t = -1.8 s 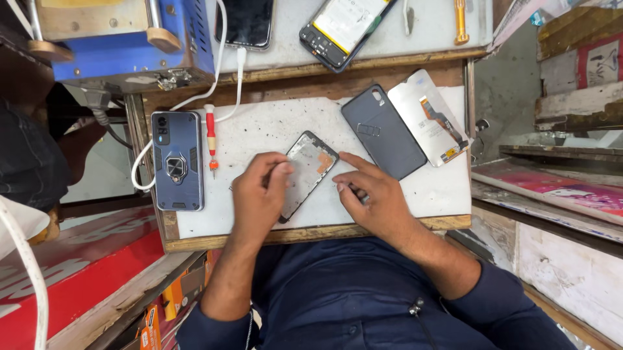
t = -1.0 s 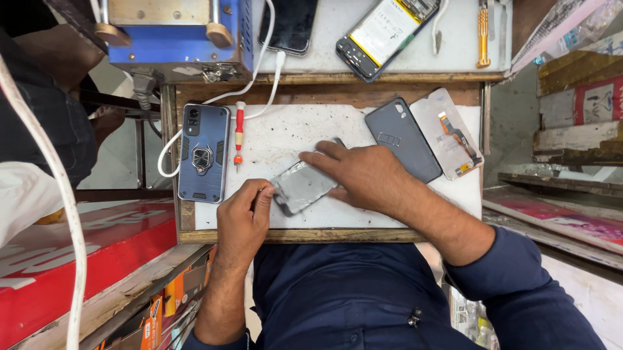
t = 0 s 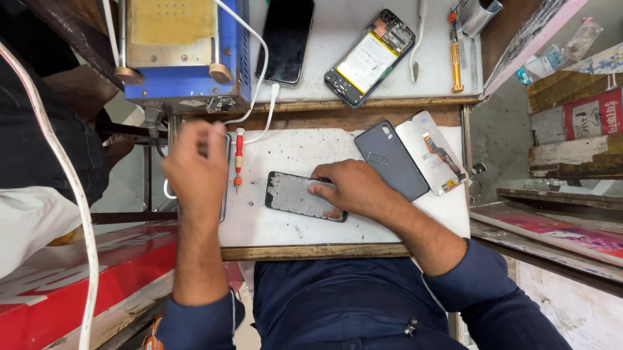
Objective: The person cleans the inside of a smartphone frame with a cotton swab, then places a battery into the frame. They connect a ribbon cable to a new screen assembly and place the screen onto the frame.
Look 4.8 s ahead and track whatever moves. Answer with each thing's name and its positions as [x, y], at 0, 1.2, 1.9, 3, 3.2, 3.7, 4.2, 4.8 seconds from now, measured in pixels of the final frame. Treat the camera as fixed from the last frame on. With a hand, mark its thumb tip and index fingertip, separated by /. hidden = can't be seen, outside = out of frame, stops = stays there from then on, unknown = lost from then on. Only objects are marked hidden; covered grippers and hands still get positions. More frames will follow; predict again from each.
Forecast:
smartphone frame with grey metal plate and orange ribbon cable: [306, 196] [320, 189] [307, 179] [309, 179] [307, 181] [312, 175] [337, 139] [366, 131]
white cleaning toothbrush: [421, 34] [417, 10] [264, 188] [278, 162] [274, 179] [255, 212] [232, 200] [325, 153]
left hand: [220, 126]/[212, 128] [425, 44]/[446, 18] [268, 194]/[260, 188] [273, 174]/[264, 178] [268, 185]/[258, 189] [252, 215]/[242, 222] [227, 211]/[222, 210] [321, 175]/[323, 162]
right hand: [310, 190]/[314, 183] [318, 170]/[317, 149] [313, 167]/[306, 137] [317, 163]/[309, 141] [316, 164]/[307, 142] [321, 161]/[314, 138] [361, 126]/[363, 93] [414, 104]/[352, 92]

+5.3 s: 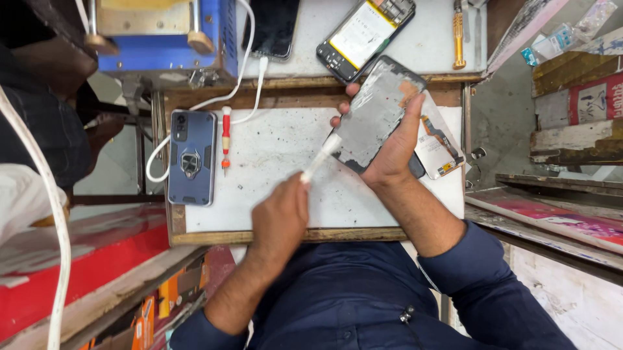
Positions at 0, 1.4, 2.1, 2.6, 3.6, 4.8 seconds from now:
smartphone frame with grey metal plate and orange ribbon cable: [376, 115] [361, 118] [341, 139] [331, 179] [330, 167] [325, 166]
white cleaning toothbrush: [312, 169] [342, 163] [322, 158] [292, 162] [258, 157] [275, 153]
left hand: [309, 186]/[306, 175] [342, 196]/[335, 155] [311, 180]/[316, 146] [276, 167]/[264, 162] [250, 168]/[245, 159] [266, 167]/[262, 153]
right hand: [431, 94]/[367, 77] [419, 97]/[340, 86] [371, 88]/[318, 89] [334, 119]/[286, 158] [332, 125]/[294, 133] [336, 126]/[300, 148]

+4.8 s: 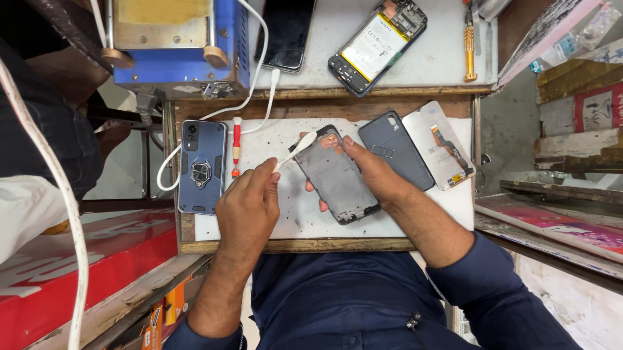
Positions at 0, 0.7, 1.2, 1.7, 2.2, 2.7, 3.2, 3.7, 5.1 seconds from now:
smartphone frame with grey metal plate and orange ribbon cable: [335, 175] [341, 171] [336, 182] [337, 181] [342, 174] [343, 167] [368, 138] [383, 127] [346, 168]
white cleaning toothbrush: [285, 161] [286, 156] [281, 164] [299, 171] [279, 181] [275, 175] [322, 195] [368, 204] [276, 129]
left hand: [276, 175]/[272, 161] [275, 171]/[272, 157] [270, 174]/[262, 156] [278, 180]/[271, 178] [270, 189]/[259, 183] [263, 188]/[260, 171] [304, 209]/[310, 197] [364, 220]/[357, 217] [285, 149]/[272, 148]
right hand: [347, 135]/[311, 156] [348, 129]/[313, 148] [343, 135]/[305, 159] [355, 137]/[302, 151] [366, 125]/[309, 149] [366, 129]/[313, 125] [411, 99]/[358, 83] [435, 99]/[397, 64] [365, 123]/[310, 131]

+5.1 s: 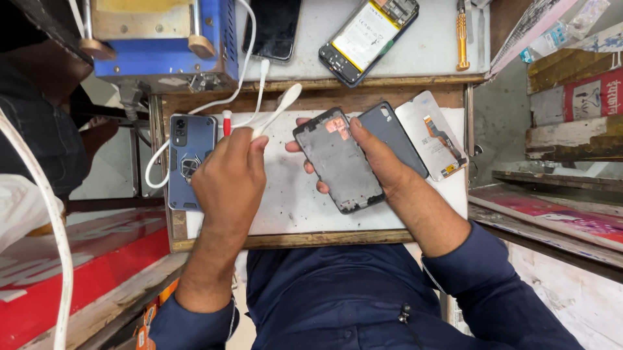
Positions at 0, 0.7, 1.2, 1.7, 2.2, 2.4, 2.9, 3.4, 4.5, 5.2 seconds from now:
smartphone frame with grey metal plate and orange ribbon cable: [340, 161] [339, 156] [330, 173] [337, 147] [318, 166] [318, 169] [297, 160] [318, 172] stops
white cleaning toothbrush: [268, 122] [285, 136] [292, 53] hidden hidden hidden hidden hidden hidden hidden
left hand: [277, 143]/[264, 142] [273, 145]/[261, 145] [289, 76]/[282, 44] [313, 172]/[312, 157] [290, 187]/[299, 176] [300, 200]/[303, 185] [303, 196]/[280, 159] [307, 195]/[294, 172] [304, 178]/[323, 154] [307, 200]/[305, 195]
right hand: [358, 115]/[302, 125] [348, 111]/[304, 126] [330, 151]/[287, 143] [354, 124]/[344, 85] [388, 106]/[383, 90] [385, 108]/[380, 98] [382, 109]/[375, 102] [342, 144]/[330, 137] [338, 196]/[332, 188] [373, 187]/[367, 176]

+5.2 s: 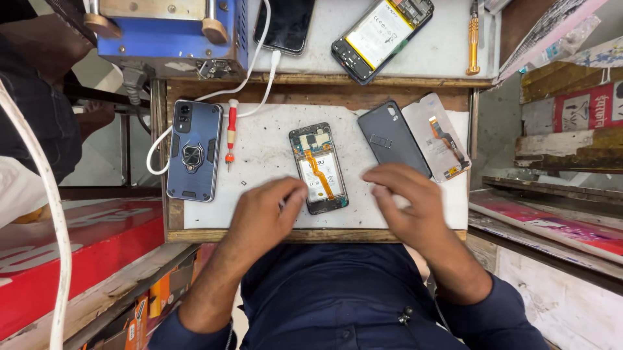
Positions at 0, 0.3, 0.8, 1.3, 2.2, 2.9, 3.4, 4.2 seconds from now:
left hand: [305, 197]/[303, 191] [308, 165]/[314, 144] [317, 138]/[320, 129] [318, 141]/[330, 132] [325, 136]/[314, 137] [324, 138]/[313, 131] [326, 141]/[312, 127] [310, 146]/[315, 139]
right hand: [374, 187]/[368, 175] [334, 184]/[333, 149] [332, 180]/[335, 146] [333, 179]/[334, 145] [331, 174]/[333, 142] [331, 175]/[333, 146] [332, 173]/[335, 145] [337, 166]/[335, 139]

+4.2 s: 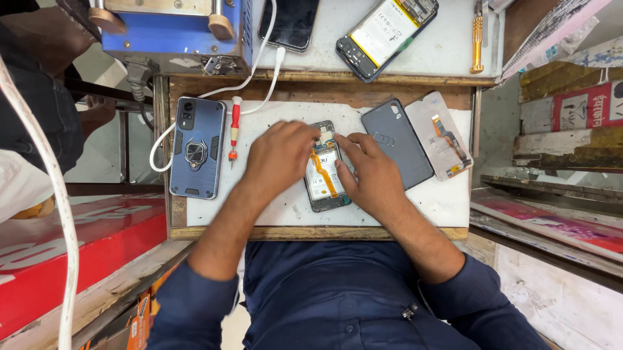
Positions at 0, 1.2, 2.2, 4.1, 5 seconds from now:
smartphone frame with grey metal plate and orange ribbon cable: [323, 167] [320, 153] [298, 149] [299, 150] [311, 151]
left hand: [311, 144]/[317, 137] [297, 177]/[295, 128] [294, 177]/[293, 140] [309, 179]/[303, 154] [313, 182]/[319, 160]
right hand: [338, 163]/[336, 137] [353, 187]/[342, 174] [338, 187]/[334, 162] unknown

